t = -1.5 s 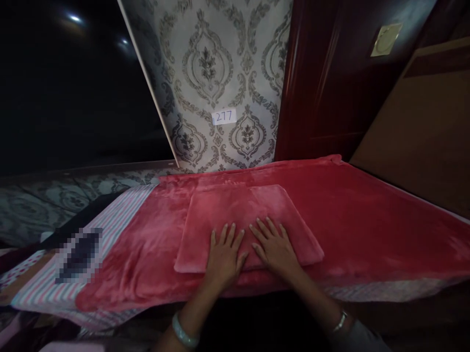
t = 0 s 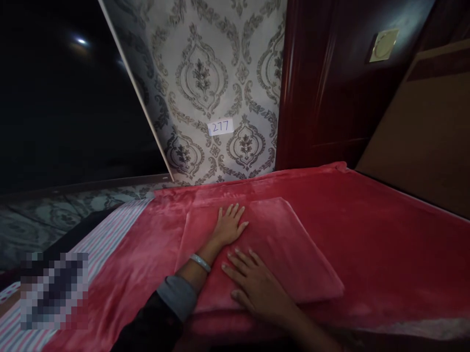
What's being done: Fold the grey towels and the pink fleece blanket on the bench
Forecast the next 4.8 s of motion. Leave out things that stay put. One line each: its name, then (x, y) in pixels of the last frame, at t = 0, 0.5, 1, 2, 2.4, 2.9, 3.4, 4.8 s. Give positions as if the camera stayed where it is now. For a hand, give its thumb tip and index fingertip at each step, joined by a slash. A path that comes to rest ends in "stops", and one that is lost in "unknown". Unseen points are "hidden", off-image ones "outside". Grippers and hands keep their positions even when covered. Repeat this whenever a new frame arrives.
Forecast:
folded pink fleece blanket: (253, 249) (253, 249) (253, 249) (253, 249) (248, 253) (245, 220) (251, 256) (249, 257)
left hand: (247, 223)/(244, 208) (245, 221)/(243, 207) (224, 216)/(216, 207) (189, 291)/(191, 264) (183, 300)/(193, 276) (137, 195)/(139, 175) (206, 201)/(207, 195) (272, 305)/(263, 263)
right hand: (231, 296)/(221, 267) (248, 211)/(245, 197) (255, 217)/(255, 205) (314, 277)/(302, 251) (329, 291)/(309, 263) (351, 170)/(345, 156) (281, 190)/(278, 184) (241, 231)/(233, 219)

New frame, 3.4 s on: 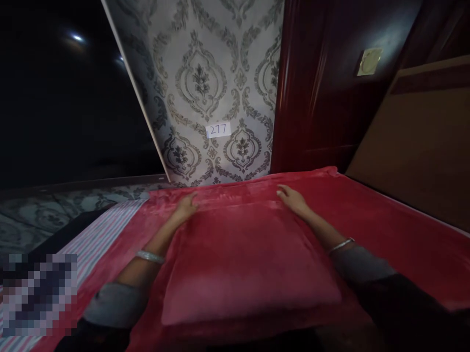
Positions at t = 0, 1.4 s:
left hand: (203, 202)/(204, 196) (266, 304)/(258, 263)
right hand: (276, 192)/(273, 187) (237, 232)/(229, 220)

